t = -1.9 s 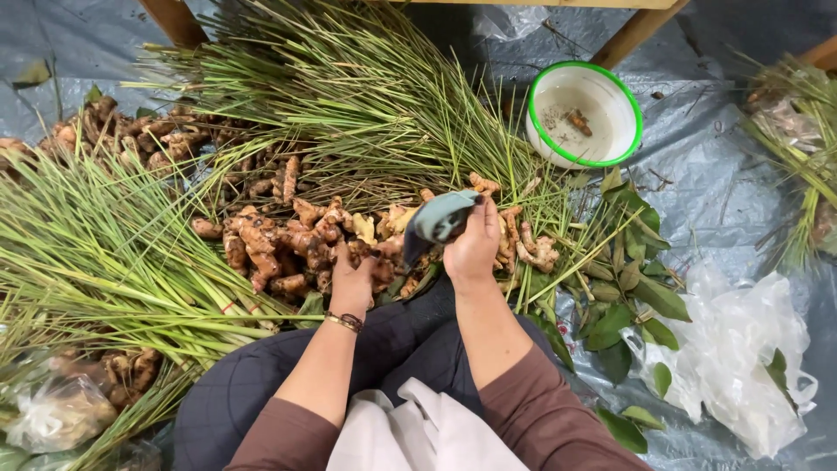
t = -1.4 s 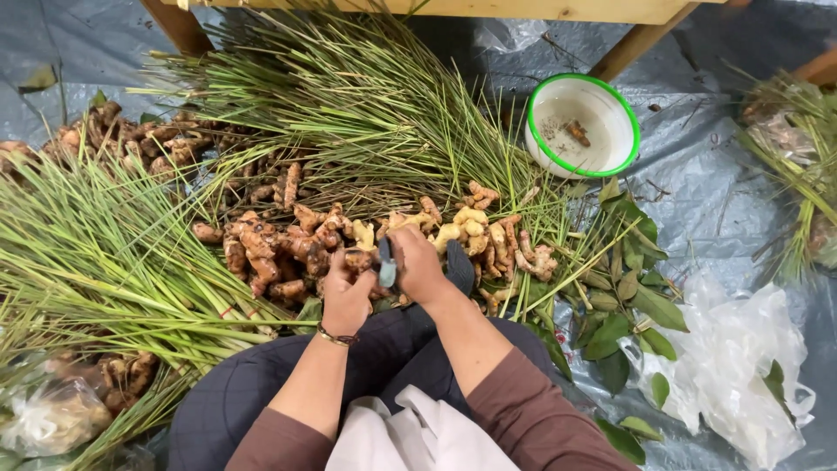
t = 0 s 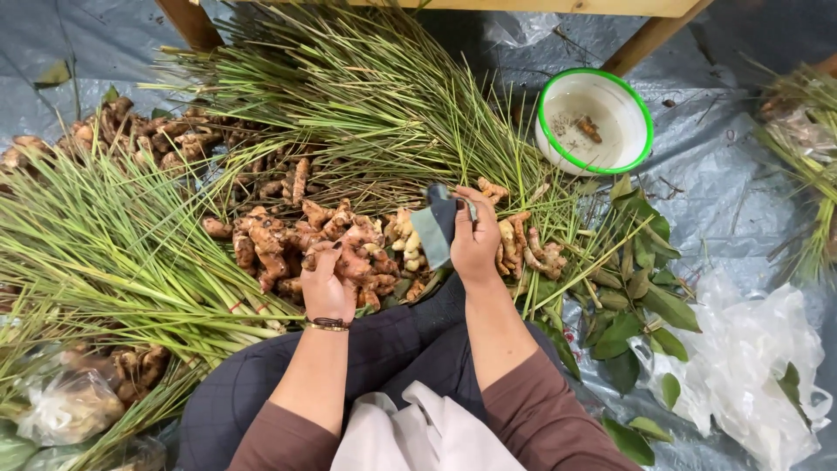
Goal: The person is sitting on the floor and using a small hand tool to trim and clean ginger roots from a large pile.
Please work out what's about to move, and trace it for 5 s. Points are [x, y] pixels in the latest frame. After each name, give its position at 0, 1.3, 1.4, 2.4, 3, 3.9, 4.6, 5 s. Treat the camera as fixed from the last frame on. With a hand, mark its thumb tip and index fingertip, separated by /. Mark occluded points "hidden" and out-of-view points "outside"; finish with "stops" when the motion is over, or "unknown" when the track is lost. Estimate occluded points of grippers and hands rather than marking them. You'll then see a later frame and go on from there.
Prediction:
blue-grey cloth: [435, 225] [390, 239] [388, 241] [387, 253] [378, 248] [386, 295] [376, 299] [405, 290]
branched reddish ginger root: [358, 258] [370, 246] [369, 246] [362, 239] [343, 241] [341, 247] [351, 247] [356, 247]
left hand: [333, 247]/[330, 250] [369, 249]/[373, 258] [375, 252]/[369, 247] [362, 262]/[372, 261] [343, 249]/[360, 258] [302, 233]/[339, 226] [325, 225]/[360, 224] [335, 231]/[359, 239]
right hand: [466, 201]/[452, 198] [378, 255]/[384, 214] [377, 248]/[381, 216] [375, 261]/[381, 229] [381, 268]/[371, 252] [385, 282]/[380, 280] [375, 280]/[376, 282] [385, 269]/[378, 260]

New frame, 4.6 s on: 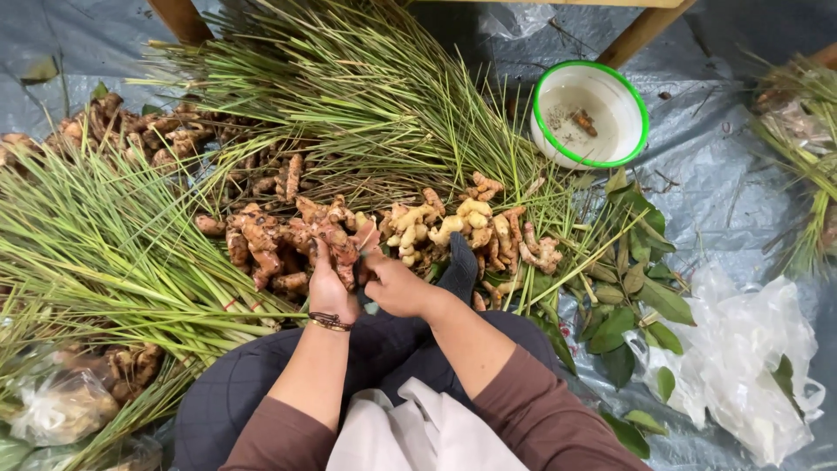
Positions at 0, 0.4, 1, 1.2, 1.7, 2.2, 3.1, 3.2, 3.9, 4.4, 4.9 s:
blue-grey cloth: [370, 298] [399, 289] [399, 289] [399, 289] [399, 289] [399, 289] [399, 289] [399, 289] [381, 300] [376, 269] [471, 196]
branched reddish ginger root: [344, 247] [349, 247] [369, 236] [402, 207] [569, 40] outside hidden hidden hidden hidden hidden
left hand: [318, 226]/[353, 224] [328, 232]/[353, 239] [369, 241]/[369, 236] [368, 241]/[377, 228] [400, 256]/[400, 256] [395, 266]/[400, 262] [388, 265]/[394, 261] [396, 268]/[401, 274] [387, 318]/[373, 309] [380, 294]/[392, 279] [434, 224]/[437, 199]
right hand: [369, 279]/[371, 282] [379, 268]/[372, 260] [373, 258]/[386, 241] [420, 228]/[425, 219] [572, 62]/[583, 61] outside [534, 32]/outside [484, 119]/[479, 102] [383, 290]/[388, 292] [389, 270]/[383, 258] [461, 206]/[462, 198]

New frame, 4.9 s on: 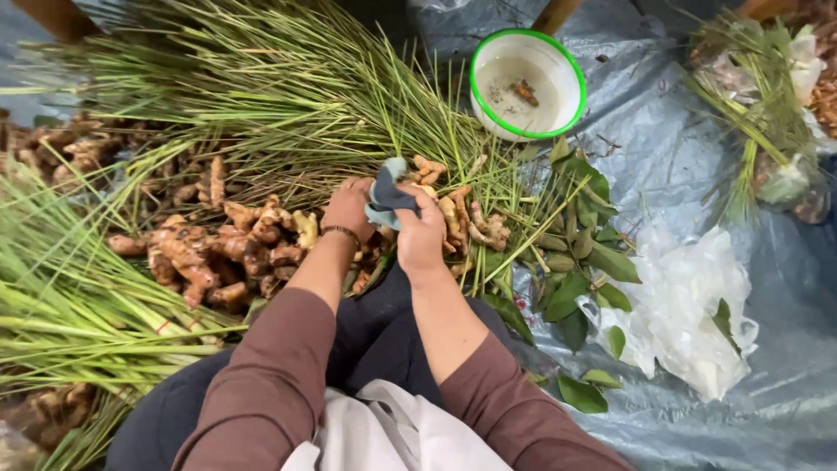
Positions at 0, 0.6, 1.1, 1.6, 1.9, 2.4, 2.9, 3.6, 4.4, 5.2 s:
blue-grey cloth: [388, 194] [384, 200] [319, 223] [348, 219] [286, 254] [338, 256] [353, 267] [347, 261] [322, 300] [307, 235]
small orange-brown root piece: hidden hidden hidden [329, 249] hidden hidden hidden hidden [296, 263] [279, 266]
finger-shaped orange-brown root piece: hidden hidden hidden hidden hidden hidden hidden hidden [306, 247] [290, 253]
left hand: [374, 211]/[374, 184] [371, 194]/[366, 183] [307, 243]/[308, 235] [320, 262]/[321, 242] [294, 249]/[322, 256] [334, 260]/[343, 272] [346, 268]/[352, 282] [333, 270]/[343, 278] [307, 260]/[301, 248] [294, 262]/[284, 248]
right hand: [391, 197]/[391, 188] [393, 207]/[394, 190] [327, 241]/[318, 227] [380, 201]/[367, 191] [306, 261]/[283, 239] [344, 233]/[341, 225] [471, 119]/[464, 111] [447, 87]/[459, 91] [312, 279]/[303, 265] [331, 259]/[327, 245]

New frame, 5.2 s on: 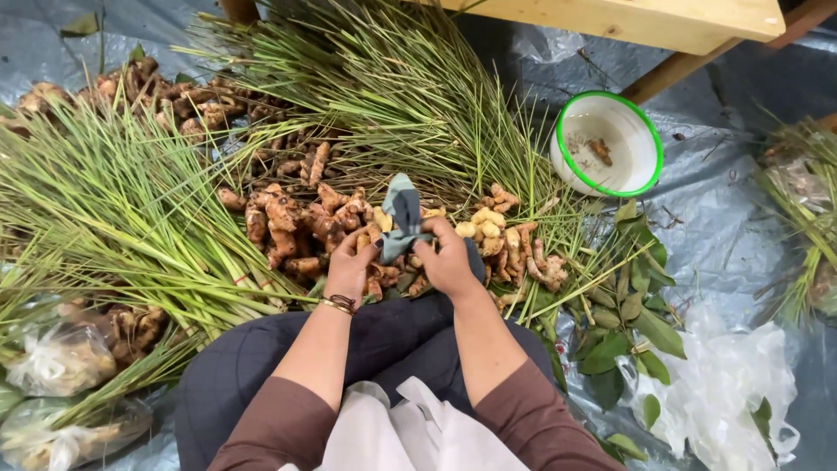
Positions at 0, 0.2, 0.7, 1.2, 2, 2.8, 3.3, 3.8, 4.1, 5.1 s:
blue-grey cloth: [402, 218] [370, 240] [416, 218] [426, 240] [411, 238] [375, 244] [407, 238] [406, 238] [379, 256] [411, 259]
small orange-brown root piece: [362, 243] [364, 245] [370, 250] [390, 258] hidden hidden [356, 235] [386, 258] hidden hidden
finger-shaped orange-brown root piece: [374, 234] [377, 237] [385, 243] [407, 258] hidden hidden [364, 265] [392, 282] hidden hidden
left hand: [377, 242]/[369, 229] [387, 265]/[392, 264] [383, 249]/[381, 237] [397, 264]/[403, 248] [378, 248]/[392, 254] [345, 241]/[363, 243] [346, 234]/[356, 220] [379, 246]/[389, 249] [365, 254]/[383, 253] [369, 243]/[387, 248]
right hand: [415, 245]/[415, 232] [393, 247]/[388, 237] [423, 236]/[422, 241] [443, 208]/[437, 225] [428, 209]/[410, 201] [359, 275]/[352, 257] [423, 240]/[415, 245] [420, 222]/[416, 224] [376, 251]/[367, 237] [431, 219]/[417, 218]

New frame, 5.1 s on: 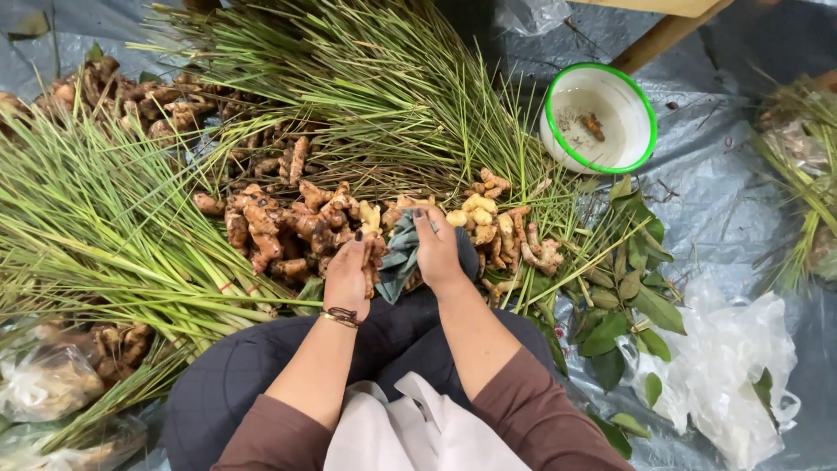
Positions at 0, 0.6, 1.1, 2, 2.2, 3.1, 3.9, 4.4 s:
blue-grey cloth: [399, 255] [425, 235] [425, 235] [419, 242] [418, 238] [418, 220] [428, 222] [377, 233]
finger-shaped orange-brown root piece: hidden [359, 257] [356, 253] [351, 247] [352, 248] [376, 264] [358, 258] hidden
left hand: [355, 239]/[374, 243] [327, 231]/[338, 215] [327, 230]/[354, 214] [316, 225]/[337, 215] [318, 227]/[339, 218] [358, 239]/[380, 236] [334, 233]/[356, 228] [352, 233]/[357, 200]
right hand: [418, 211]/[403, 210] [379, 240]/[386, 206] [348, 261]/[343, 245] [403, 273]/[405, 257] [408, 255]/[414, 253] [437, 209]/[436, 199] [448, 205]/[435, 208] [369, 253]/[392, 224]

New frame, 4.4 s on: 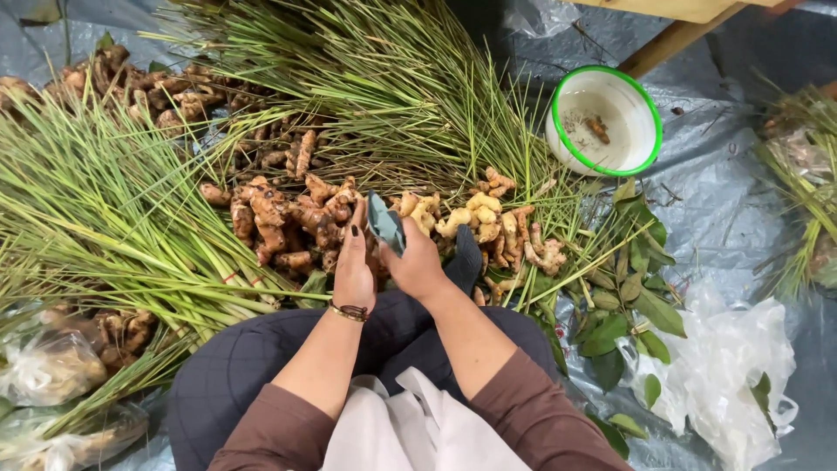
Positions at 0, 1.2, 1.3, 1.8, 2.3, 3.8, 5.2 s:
blue-grey cloth: [385, 224] [420, 246] [442, 239] [445, 208] [443, 214] [413, 223] [389, 256]
finger-shaped orange-brown root piece: hidden [416, 275] [426, 270] [411, 272] [415, 265] [388, 260] hidden
left hand: [361, 222]/[366, 190] [400, 251]/[410, 252] [407, 256]/[406, 254] [362, 224]/[375, 217] [419, 259]/[412, 257] [379, 227]/[394, 219] [364, 234]/[375, 231]
right hand: [376, 244]/[399, 216] [436, 206]/[436, 207] [462, 202]/[460, 203] [467, 181]/[469, 184] [465, 194]/[465, 191] [422, 207]/[408, 205] [394, 226]/[379, 213]

